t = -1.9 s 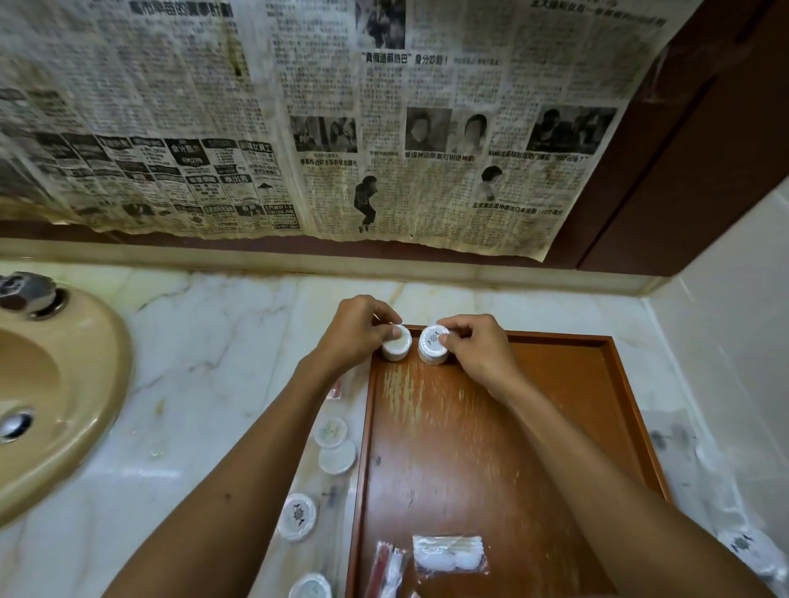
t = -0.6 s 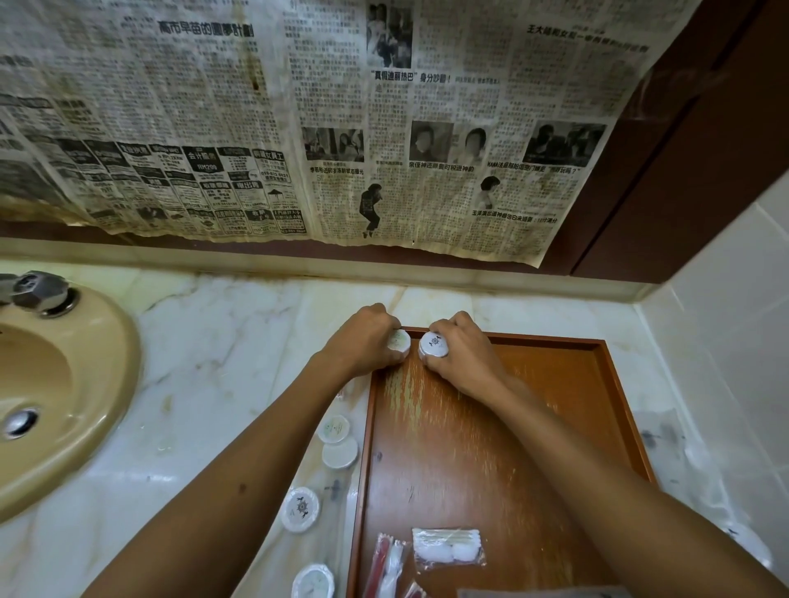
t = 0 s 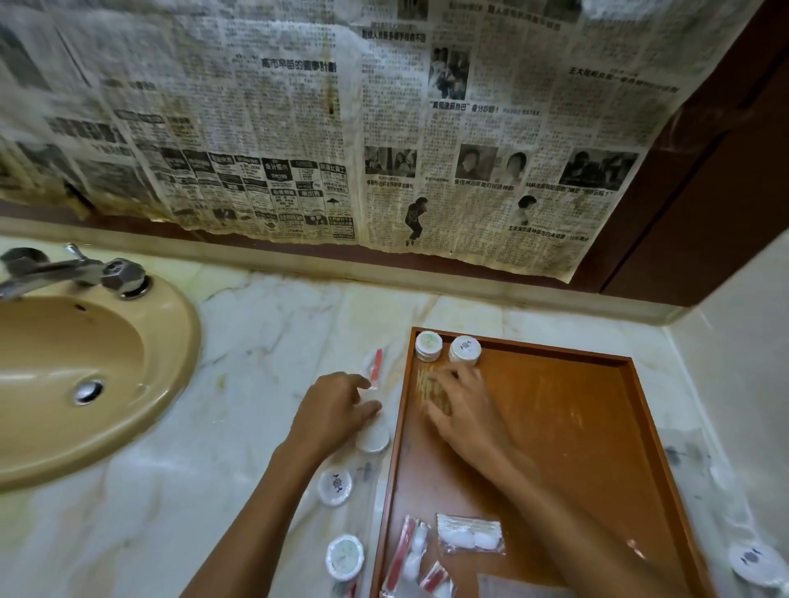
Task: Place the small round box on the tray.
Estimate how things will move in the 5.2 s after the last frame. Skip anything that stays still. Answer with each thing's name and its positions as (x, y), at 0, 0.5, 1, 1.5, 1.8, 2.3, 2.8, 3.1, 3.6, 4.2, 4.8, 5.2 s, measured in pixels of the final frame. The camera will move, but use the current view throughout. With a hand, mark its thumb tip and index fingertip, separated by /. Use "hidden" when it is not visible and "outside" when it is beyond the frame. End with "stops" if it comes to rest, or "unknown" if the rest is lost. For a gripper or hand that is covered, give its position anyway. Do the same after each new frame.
small round white box with green label: (369, 401) (333, 420) (329, 453) (432, 476) (440, 478) (421, 404) (426, 382) stops
small round white box with black logo: (372, 436) (370, 441) (389, 414) (476, 466) (478, 467) (470, 411) (462, 386) stops
small round white box with green label: (344, 556) (344, 556) (344, 556) (344, 556) (344, 556) (344, 556) (344, 556) (344, 556) (344, 556) (344, 556) (336, 556) (321, 547)
left hand: (379, 401)/(370, 380) (333, 423)/(329, 412) (321, 448)/(326, 438) (432, 470)/(427, 468) (442, 487)/(435, 452) (420, 406)/(410, 395) (425, 385)/(417, 381) (419, 382)/(417, 381) (427, 384)/(419, 380) (316, 484)/(323, 475) (339, 568)/(321, 579) (312, 556)/(319, 556)
right hand: (426, 399)/(426, 376) (372, 446)/(377, 425) (401, 405)/(390, 406) (514, 469)/(508, 464) (488, 485)/(488, 447) (468, 424)/(472, 400) (459, 395)/(466, 376) (458, 394)/(464, 376) (458, 393)/(468, 378) (446, 412)/(458, 398) (330, 499)/(340, 471) (333, 482)/(344, 476)

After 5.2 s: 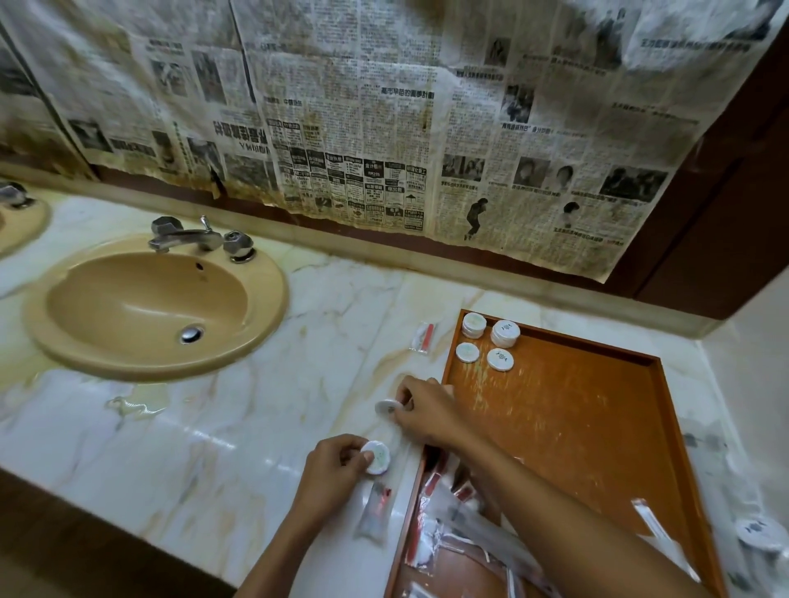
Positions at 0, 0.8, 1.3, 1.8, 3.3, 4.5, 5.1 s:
small round white box with green label: (375, 456) (468, 401) (471, 398) (470, 379) (474, 381) stops
small round white box with black logo: (388, 407) (516, 411) (520, 411) (517, 410) (519, 391) stops
left hand: (369, 456)/(376, 455) (473, 388)/(476, 389) (478, 412)/(464, 394) (480, 386)/(462, 382) (468, 353)/(476, 343) (472, 362)/(461, 349) (482, 389)/(469, 372)
right hand: (390, 407)/(399, 404) (522, 407)/(526, 398) (507, 418)/(525, 397) (506, 417)/(522, 397) (505, 400)/(519, 380) (506, 397)/(520, 379) (503, 399)/(516, 386)

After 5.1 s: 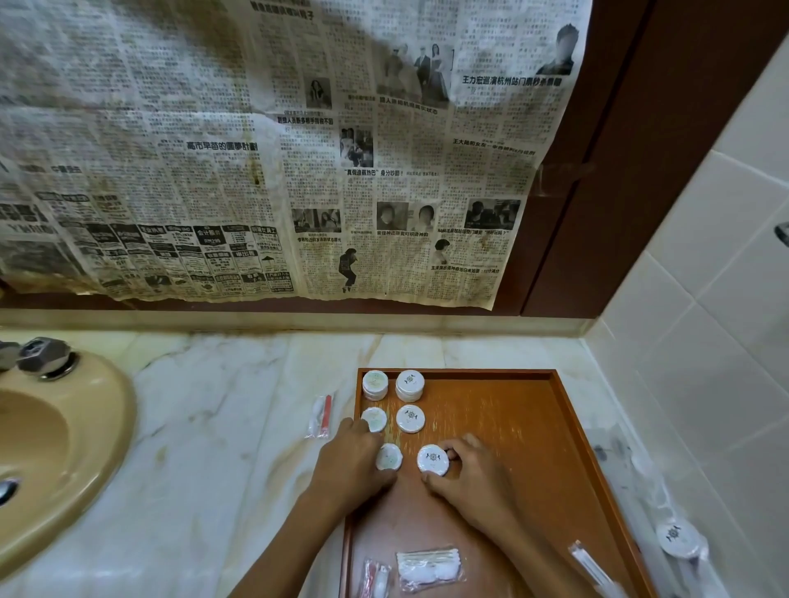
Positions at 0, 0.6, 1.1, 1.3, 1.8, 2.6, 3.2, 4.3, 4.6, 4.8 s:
small round white box with green label: (388, 457) (373, 412) stops
small round white box with black logo: (433, 460) (411, 413) stops
left hand: (396, 467)/(379, 448) (382, 418)/(367, 409) (379, 423)/(365, 409) (379, 425)/(368, 409) (383, 427)/(373, 405) (381, 428)/(373, 402) (368, 485)/(355, 434) outside outside outside
right hand: (421, 473)/(432, 449) (401, 423)/(411, 405) (398, 426)/(410, 406) (399, 426)/(410, 408) (397, 427)/(410, 403) (398, 429)/(409, 403) (435, 495)/(443, 459) outside outside outside

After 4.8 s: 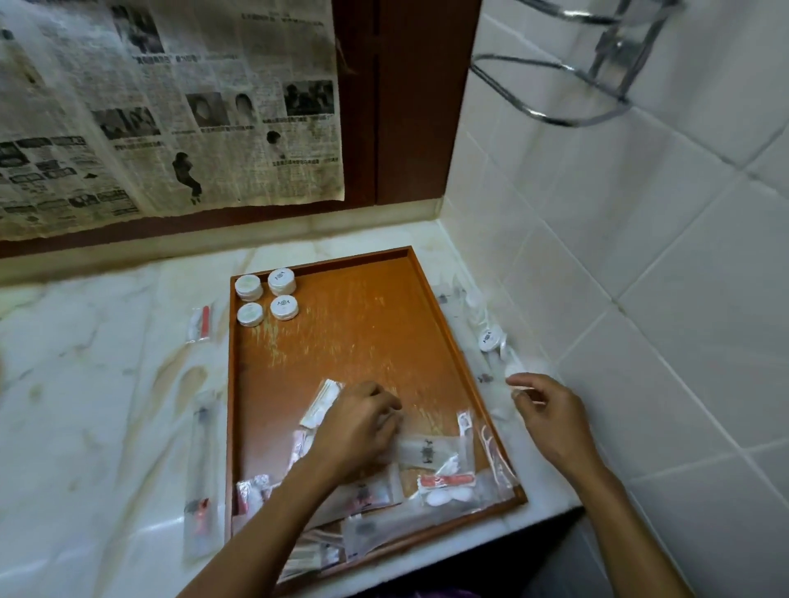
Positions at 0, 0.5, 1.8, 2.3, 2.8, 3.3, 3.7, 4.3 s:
small round white box with green label: (515, 374) (514, 372) (511, 371) (433, 398) (421, 404) (425, 411) (364, 400) (263, 404)
small round white box with black logo: (491, 338) (491, 338) (483, 342) (405, 375) (398, 379) (403, 367) (407, 369) (349, 373)
left hand: (399, 409)/(401, 400) (461, 345)/(465, 340) (482, 338)/(494, 302) (396, 361)/(410, 359) (408, 394)/(389, 414) (423, 417)/(415, 410) (361, 410)/(359, 395) (252, 409)/(254, 401)
right hand: (517, 395)/(505, 381) (516, 379)/(513, 362) (520, 375)/(521, 363) (443, 382)/(437, 387) (401, 369)/(396, 356) (402, 362)/(410, 362) (397, 377)/(405, 363) (343, 379)/(342, 375)

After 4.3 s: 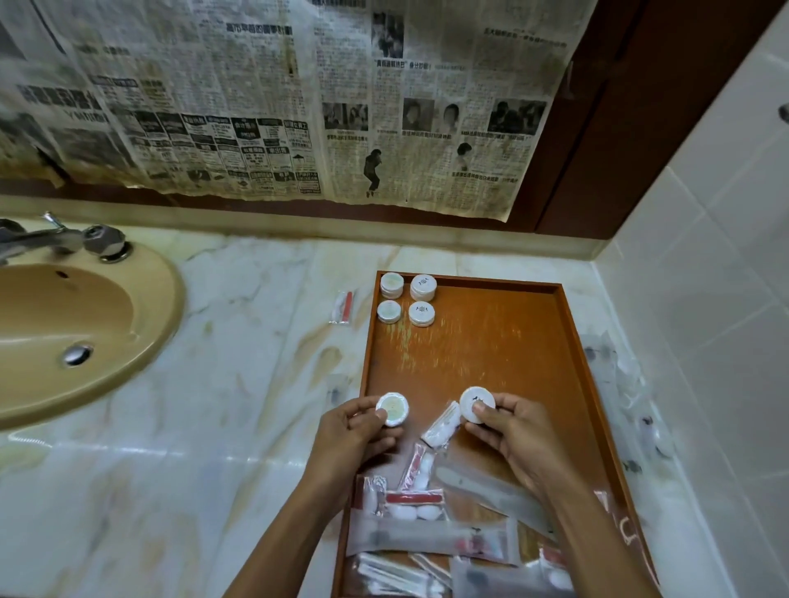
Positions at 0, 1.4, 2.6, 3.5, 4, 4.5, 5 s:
small round white box with green label: (392, 408) (388, 306) stops
small round white box with black logo: (477, 403) (422, 308) stops
left hand: (384, 411)/(385, 402) (376, 303)/(377, 307) (389, 309)/(386, 306) (396, 312)/(389, 296) (392, 317)/(389, 291) (401, 348)/(403, 346) (528, 390)/(527, 396)
right hand: (472, 409)/(470, 404) (430, 304)/(431, 304) (411, 316)/(420, 299) (412, 314)/(419, 299) (411, 315)/(421, 295) (474, 364)/(486, 350) (574, 428)/(567, 412)

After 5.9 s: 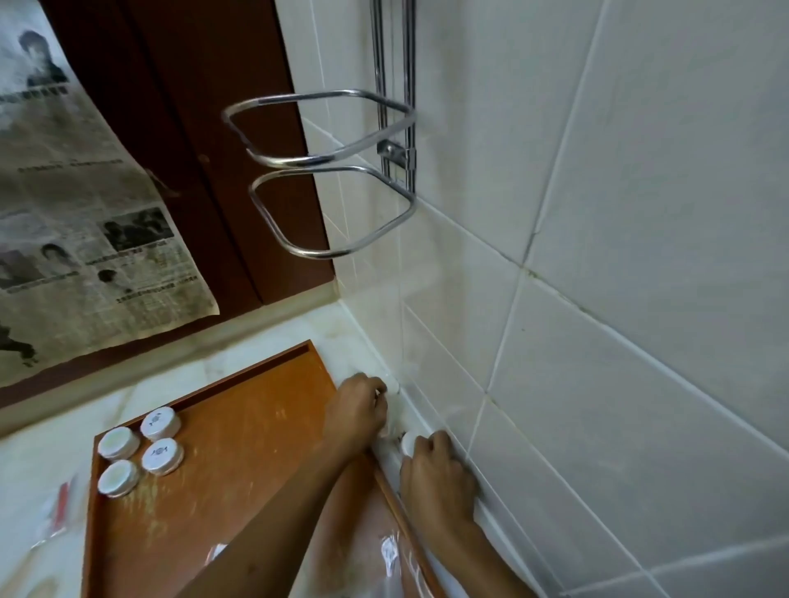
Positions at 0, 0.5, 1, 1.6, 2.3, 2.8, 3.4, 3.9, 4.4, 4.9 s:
small round white box with green label: (388, 387) (392, 386) (378, 382) (284, 447) (137, 548) (70, 559) (96, 513) (84, 522) stops
small round white box with black logo: (409, 444) (411, 436) (417, 434) (385, 440) (206, 516) (140, 506) (150, 489) (146, 485) (136, 495) (138, 492)
left hand: (378, 391)/(384, 388) (394, 387)/(382, 375) (388, 378)/(376, 387) (356, 390)/(332, 411) (135, 557)/(146, 532) (62, 585)/(69, 548) (87, 533)/(85, 519) (76, 540)/(79, 520) (72, 528)/(73, 512) (78, 540)/(73, 520)
right hand: (407, 485)/(417, 482) (408, 495)/(420, 478) (413, 432)/(413, 423) (399, 434)/(385, 439) (223, 514)/(201, 508) (158, 501)/(137, 481) (164, 475)/(151, 462) (161, 488)/(144, 461) (147, 479)/(147, 481) (158, 483)/(141, 473)

